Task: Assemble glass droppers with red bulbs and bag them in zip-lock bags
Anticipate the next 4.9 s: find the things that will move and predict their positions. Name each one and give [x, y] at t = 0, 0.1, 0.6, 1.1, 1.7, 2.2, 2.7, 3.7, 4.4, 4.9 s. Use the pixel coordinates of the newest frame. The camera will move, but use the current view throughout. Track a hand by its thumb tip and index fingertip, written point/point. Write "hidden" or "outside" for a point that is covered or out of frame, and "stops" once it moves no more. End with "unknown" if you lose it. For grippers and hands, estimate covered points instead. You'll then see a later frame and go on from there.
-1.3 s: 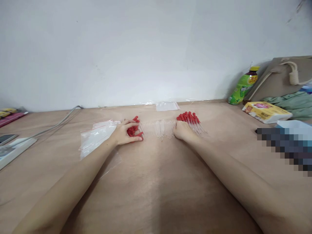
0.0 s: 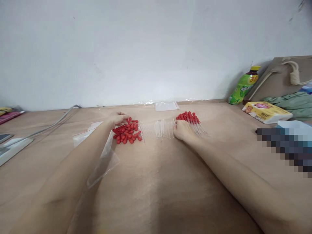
red rubber bulb: [129, 120] [126, 120] [137, 123] [154, 144] [154, 144] [155, 149] [156, 151] [157, 149] [188, 108] hidden
clear glass dropper tube: hidden hidden [175, 113] [164, 141] [163, 145] [165, 149] [165, 151] [165, 149] [194, 115] hidden
left hand: [131, 117]/[127, 117] [129, 115]/[125, 116] [142, 124]/[141, 121] [156, 146]/[152, 144] [157, 147]/[158, 145] [158, 150]/[160, 150] [159, 154]/[160, 152] [160, 152]/[161, 148] [157, 149]/[157, 147] [157, 149]/[158, 148]
right hand: [176, 127]/[175, 127] [176, 127]/[175, 127] [176, 117]/[173, 116] [171, 143]/[164, 140] [169, 148]/[163, 145] [171, 148]/[165, 148] [169, 150]/[167, 151] [165, 148]/[164, 149] [190, 115]/[193, 121] [184, 120]/[188, 126]

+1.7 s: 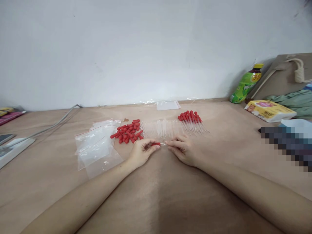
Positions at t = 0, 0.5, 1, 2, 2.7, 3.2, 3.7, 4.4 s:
red rubber bulb: [156, 144] [158, 149] [158, 151] [159, 148] [190, 107] hidden hidden hidden
clear glass dropper tube: [165, 144] [167, 148] [167, 150] [167, 149] [196, 114] hidden hidden hidden
left hand: [159, 146]/[160, 145] [160, 150]/[162, 149] [161, 154]/[163, 151] [162, 151]/[163, 147] [159, 148]/[159, 146] [159, 148]/[160, 148] [157, 146]/[157, 143] [140, 130]/[142, 131]
right hand: [171, 147]/[165, 144] [174, 148]/[167, 147] [171, 150]/[169, 151] [168, 147]/[166, 149] [192, 114]/[195, 120] [186, 119]/[190, 125] [183, 123]/[187, 128] [181, 124]/[183, 125]

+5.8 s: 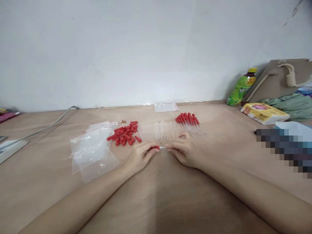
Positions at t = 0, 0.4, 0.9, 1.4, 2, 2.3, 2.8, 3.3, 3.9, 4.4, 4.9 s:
red rubber bulb: [155, 148] [158, 151] [156, 153] [156, 153] [160, 149] [186, 112] [192, 115] hidden hidden hidden hidden
clear glass dropper tube: [165, 147] [166, 150] [165, 152] [165, 152] [167, 148] [192, 121] [198, 124] hidden hidden hidden hidden
red rubber bulb: hidden hidden hidden hidden hidden hidden hidden hidden [136, 140] [141, 131] [153, 144]
clear glass dropper tube: hidden hidden hidden hidden hidden hidden hidden hidden [174, 124] [168, 138] [166, 145]
left hand: [157, 149]/[160, 147] [159, 153]/[163, 151] [159, 156]/[162, 152] [160, 156]/[162, 152] [156, 151]/[161, 144] [150, 146]/[153, 141] [151, 146]/[154, 144] [151, 144]/[149, 138] [139, 144]/[138, 141] [142, 134]/[143, 132] [156, 146]/[152, 143]
right hand: [170, 149]/[167, 150] [171, 149]/[168, 150] [171, 151]/[167, 154] [167, 151]/[166, 154] [169, 146]/[169, 152] [192, 122]/[190, 126] [195, 121]/[197, 124] [180, 126]/[182, 130] [177, 126]/[179, 128] [175, 142]/[170, 138] [172, 148]/[171, 147]

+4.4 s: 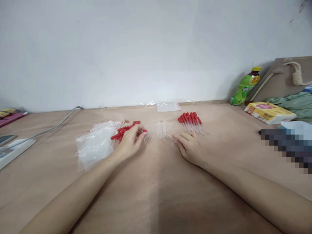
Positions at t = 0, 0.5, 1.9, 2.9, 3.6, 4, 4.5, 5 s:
red rubber bulb: [144, 131] [156, 143] [160, 153] [160, 152] [177, 120] stops
clear glass dropper tube: [171, 137] [169, 144] [171, 151] [169, 152] [181, 127] [181, 127] hidden hidden
left hand: [145, 133]/[146, 131] [159, 145]/[155, 142] [163, 155]/[166, 154] [164, 156]/[166, 154] [163, 153]/[164, 151] [163, 153]/[164, 151] [163, 153]/[164, 151] [135, 118]/[137, 118]
right hand: [177, 141]/[173, 137] [175, 147]/[174, 146] [176, 152]/[173, 153] [170, 153]/[174, 159] [179, 122]/[182, 127] [177, 123]/[181, 127] [175, 127]/[177, 130] [179, 129]/[181, 131]

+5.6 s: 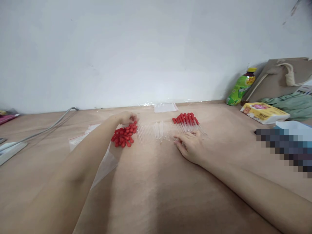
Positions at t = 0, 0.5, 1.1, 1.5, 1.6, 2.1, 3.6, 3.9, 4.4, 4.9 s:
red rubber bulb: [135, 122] [140, 121] [155, 148] [154, 151] [154, 152] [156, 157] [174, 121] stops
clear glass dropper tube: [173, 138] [172, 139] [166, 148] [165, 151] [165, 153] [166, 155] [179, 129] [179, 128] hidden hidden
clear glass dropper tube: hidden hidden hidden hidden hidden hidden hidden hidden [171, 131] [181, 131]
left hand: [132, 123]/[136, 123] [140, 124]/[141, 119] [157, 150]/[156, 145] [158, 153]/[159, 151] [158, 154]/[160, 154] [159, 159]/[162, 160] [156, 156]/[159, 148] [157, 156]/[159, 152] [149, 144]/[149, 144] [130, 126]/[127, 127]
right hand: [177, 141]/[174, 138] [177, 142]/[174, 141] [172, 151]/[167, 149] [171, 154]/[166, 153] [171, 154]/[165, 154] [170, 155]/[165, 156] [179, 122]/[181, 127] [177, 122]/[180, 125] [173, 129]/[175, 132] [183, 134]/[187, 135]

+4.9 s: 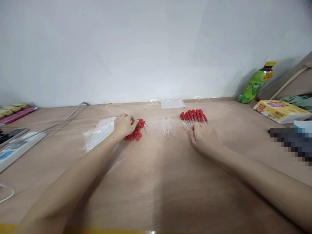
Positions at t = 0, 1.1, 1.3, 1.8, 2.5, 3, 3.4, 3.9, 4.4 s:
red rubber bulb: [134, 122] [159, 139] [160, 140] [161, 142] [161, 151] [161, 150] [161, 152] [175, 124] [191, 112]
clear glass dropper tube: [189, 127] [176, 137] [174, 140] [172, 143] [171, 150] [171, 151] [170, 152] [183, 132] [197, 119]
left hand: [138, 120]/[134, 121] [156, 140]/[158, 138] [157, 142]/[157, 139] [164, 147]/[165, 142] [165, 153]/[167, 152] [166, 153]/[167, 152] [166, 155]/[168, 152] [157, 140]/[156, 131] [129, 122]/[129, 121]
right hand: [191, 130]/[194, 132] [183, 140]/[178, 138] [179, 141]/[174, 142] [177, 146]/[173, 146] [177, 149]/[173, 151] [174, 150]/[174, 155] [172, 151]/[175, 158] [183, 132]/[189, 139] [196, 117]/[198, 121]

